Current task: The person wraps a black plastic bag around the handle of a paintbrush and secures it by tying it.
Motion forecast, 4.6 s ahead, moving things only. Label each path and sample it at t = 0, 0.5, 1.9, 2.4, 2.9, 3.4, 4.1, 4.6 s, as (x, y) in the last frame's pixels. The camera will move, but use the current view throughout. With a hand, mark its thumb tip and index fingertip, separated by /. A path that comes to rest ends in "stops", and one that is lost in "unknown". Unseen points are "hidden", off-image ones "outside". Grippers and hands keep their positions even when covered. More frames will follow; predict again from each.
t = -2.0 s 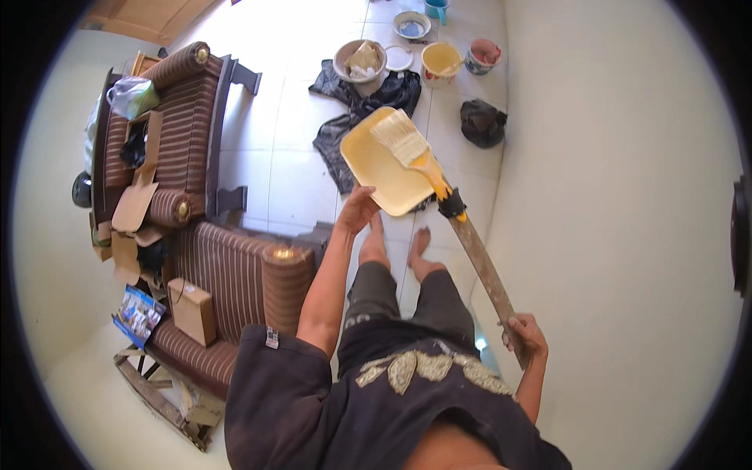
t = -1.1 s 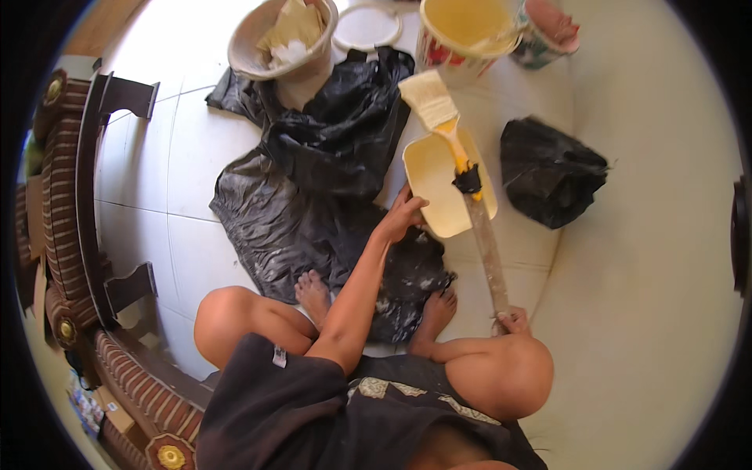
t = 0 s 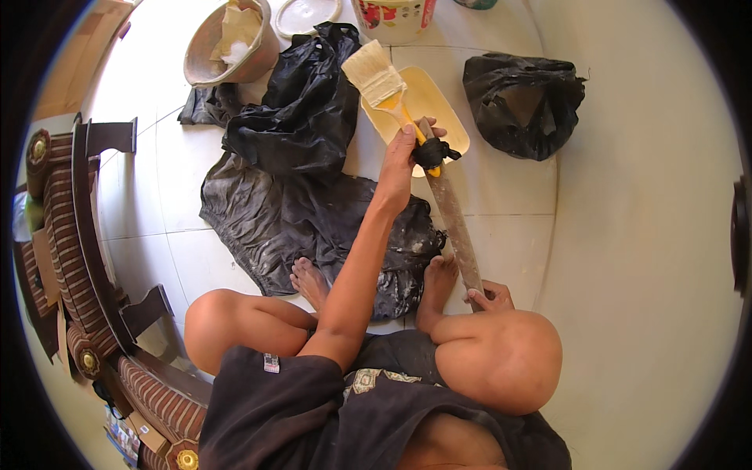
yellow-handled paintbrush: (387, 94) (386, 98) (395, 106) (401, 109) (407, 107) (407, 111) (398, 113) (401, 113)
black plastic bag strip: (432, 153) (432, 162) (429, 166) (432, 170) stops
left hand: (409, 123)/(432, 121) (415, 147)/(422, 132) (441, 171)/(433, 145) (443, 176)/(436, 151) stops
right hand: (469, 292)/(468, 292) (474, 183)/(479, 171) (452, 171)/(455, 164) (457, 179)/(464, 174) (460, 175)/(462, 182) (456, 173)/(461, 165) (473, 146)/(464, 144) (452, 179)/(452, 176)

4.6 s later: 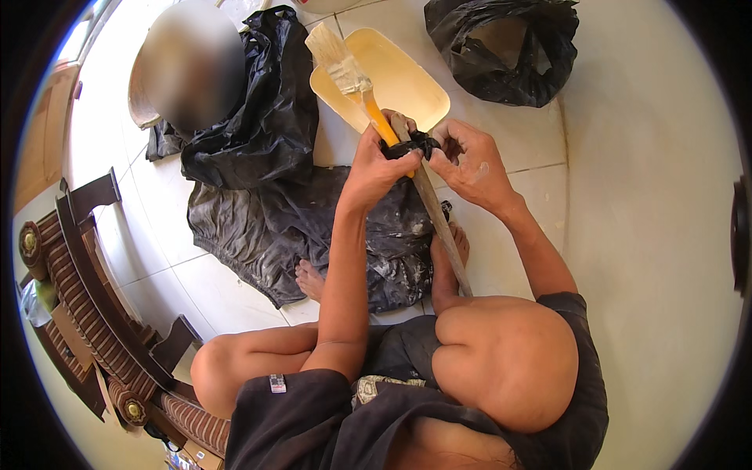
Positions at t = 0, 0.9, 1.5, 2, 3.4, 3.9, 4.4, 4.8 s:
yellow-handled paintbrush: (356, 88) (336, 101) (351, 95) (356, 98) (358, 100) (357, 99) stops
black plastic bag strip: (414, 146) (403, 156) (416, 156) (413, 156) (417, 156) (416, 158) stops
left hand: (421, 154)/(409, 128) (404, 153)/(391, 119) (410, 152)/(400, 120) (419, 157)/(406, 123) (419, 166)/(404, 127) (415, 164)/(401, 126) (412, 170)/(403, 130) (412, 175)/(400, 137)
right hand: (436, 150)/(435, 147) (429, 166)/(433, 159) (441, 155)/(434, 138) (431, 161)/(433, 146) (437, 161)/(436, 152) (431, 166)/(432, 160) (438, 166)/(438, 166) (434, 160)/(437, 166)

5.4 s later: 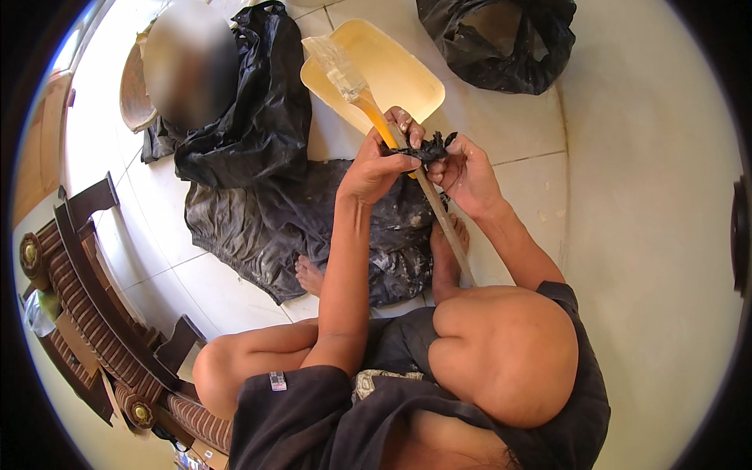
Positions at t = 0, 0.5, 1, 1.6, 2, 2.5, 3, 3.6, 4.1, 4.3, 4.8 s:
yellow-handled paintbrush: (358, 95) (368, 92) (355, 90) (381, 89) (383, 87) (392, 92) (396, 93) (406, 92) (403, 86) (406, 92) (388, 92)
flat wooden stick: (436, 206) (438, 201) (431, 202) (441, 204) (443, 203) (447, 208) (447, 208) (452, 209) (455, 211) (454, 208) (449, 209)
black plastic bag strip: (427, 149) (427, 148) (427, 146) (441, 147) (445, 144) (449, 148) (445, 144) (452, 151) (449, 150) (446, 150) (434, 152)
left hand: (415, 165)/(404, 125) (425, 164)/(415, 121) (420, 160)/(409, 114) (435, 167)/(427, 123) (433, 165)/(424, 120) (445, 173)/(435, 124) (450, 168)/(438, 124) (457, 170)/(446, 128) (409, 146)/(434, 109) (406, 135)/(447, 120) (396, 134)/(437, 123)
right hand: (445, 148)/(439, 146) (445, 151)/(447, 137) (467, 144)/(463, 130) (470, 126)/(459, 137) (456, 134)/(460, 128) (451, 102)/(446, 94) (464, 142)/(460, 129) (467, 167)/(472, 156) (472, 154)/(472, 150) (467, 154)/(469, 148) (467, 175)/(468, 170)

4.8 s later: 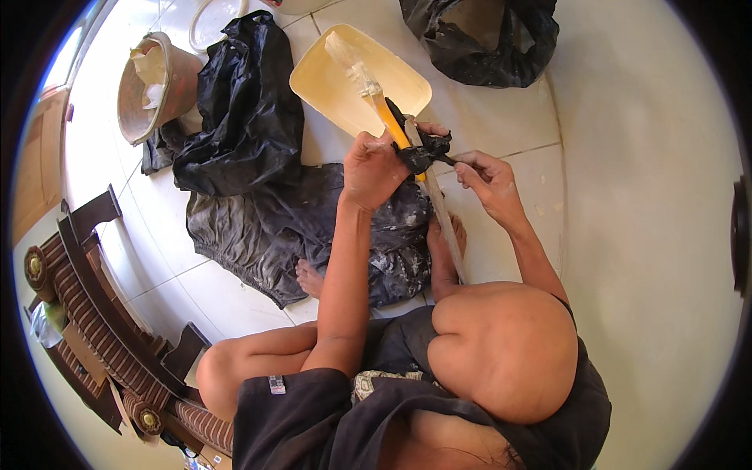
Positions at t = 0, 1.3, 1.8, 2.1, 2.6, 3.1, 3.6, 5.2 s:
yellow-handled paintbrush: (372, 94) (377, 111) (376, 110) (373, 112) (375, 110) (385, 107) (374, 100) (382, 104)
flat wooden stick: (439, 207) (441, 213) (443, 215) (442, 216) (444, 215) (451, 215) (450, 212) (468, 211)
black plastic bag strip: (423, 150) (431, 166) (443, 161) (445, 160) (452, 153) (465, 145) (453, 158) (446, 161)
left hand: (383, 134)/(424, 121) (396, 133)/(415, 122) (368, 125)/(420, 132) (428, 173)/(429, 143) (448, 182)/(434, 147) (452, 177)/(442, 145) (390, 127)/(442, 133) (399, 136)/(432, 122)
right hand: (459, 172)/(459, 167) (457, 169)/(463, 158) (464, 172)/(466, 150) (464, 163)/(466, 154) (519, 130)/(488, 127) (460, 169)/(459, 165) (468, 163)/(461, 155) (461, 172)/(458, 154)

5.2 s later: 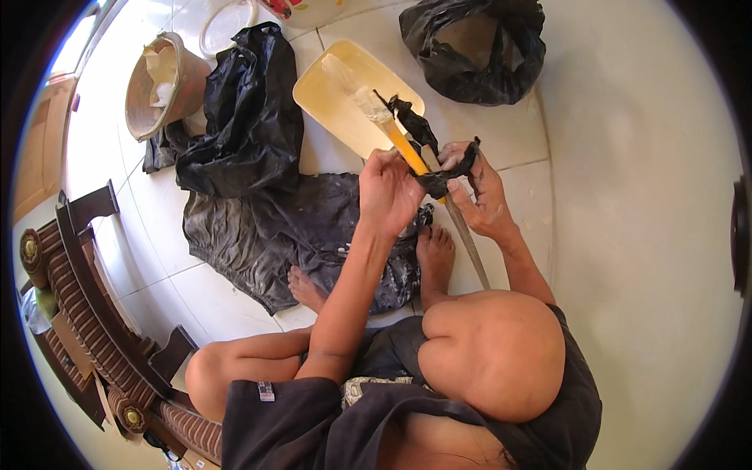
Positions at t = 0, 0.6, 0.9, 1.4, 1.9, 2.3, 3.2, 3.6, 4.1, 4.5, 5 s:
yellow-handled paintbrush: (380, 116) (384, 87) (397, 88) (388, 88) (396, 91) (385, 90) (398, 84) (411, 85) (407, 87) (421, 82) (423, 85)
flat wooden stick: (457, 219) (436, 211) (438, 215) (435, 222) (441, 241) (435, 235) (437, 221) (443, 219) (446, 223) (452, 223) (454, 241)
black plastic bag strip: (437, 172) (431, 155) (436, 161) (429, 162) (428, 171) (422, 169) (449, 148) (436, 153) (444, 172) (454, 168) (467, 168)
left hand: (394, 147)/(425, 135) (438, 176)/(432, 146) (437, 184)/(435, 151) (428, 194)/(433, 154) (428, 198)/(439, 156) (421, 196)/(437, 159) (425, 196)/(455, 176) (439, 188)/(448, 181) (455, 175)/(439, 147) (466, 177)/(448, 150) (472, 173)/(443, 143)
right hand: (451, 181)/(448, 164) (454, 173)/(442, 146) (443, 180)/(449, 156) (445, 176)/(446, 154) (444, 175)/(442, 158) (448, 174)/(443, 156) (476, 140)/(472, 137) (465, 169)/(461, 127) (447, 219)/(450, 201) (457, 205)/(471, 203) (441, 126)/(459, 107)

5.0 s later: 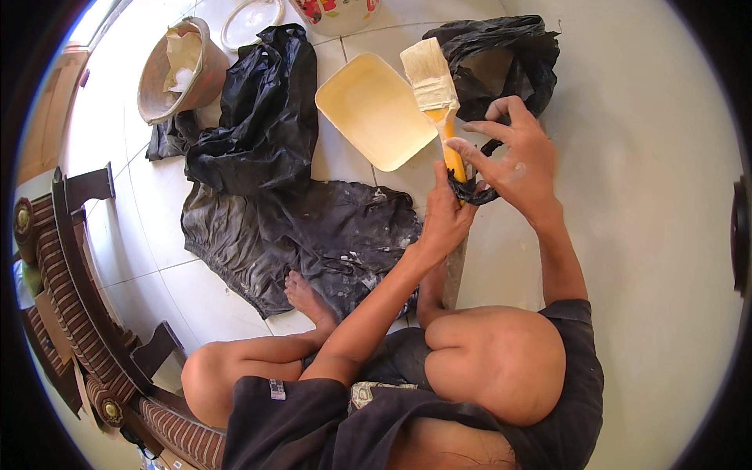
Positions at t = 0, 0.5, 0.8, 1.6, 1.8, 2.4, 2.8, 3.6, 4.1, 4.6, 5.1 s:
yellow-handled paintbrush: (438, 106) (460, 119) (457, 123) (453, 121) (442, 118) (448, 125) (423, 125) (432, 127) (419, 127) (414, 116) (410, 114)
flat wooden stick: (456, 256) (455, 259) (455, 264) (460, 243) (454, 238) (457, 238) (445, 236) (450, 241) (447, 239) (442, 238) (444, 259)
black plastic bag strip: (472, 188) (465, 195) (463, 198) (494, 189) (487, 184) (491, 203) (474, 184) (466, 164) (452, 164) stops
left hand: (478, 193)/(452, 163) (474, 195)/(452, 178) (475, 197)/(456, 181) (478, 199)/(463, 180) (470, 195)/(458, 178) (474, 195)/(465, 194) (459, 180)/(450, 191) (469, 189)/(455, 176) (469, 197)/(459, 178) (442, 195)/(394, 187) (460, 186)/(432, 172)
right hand: (458, 146)/(475, 131) (458, 156)/(472, 147) (455, 160)/(469, 152) (535, 195)/(535, 188) (516, 186)/(514, 183) (529, 213)/(516, 216) (495, 195)/(504, 181) (473, 170)/(460, 180) (457, 175)/(438, 176) stops

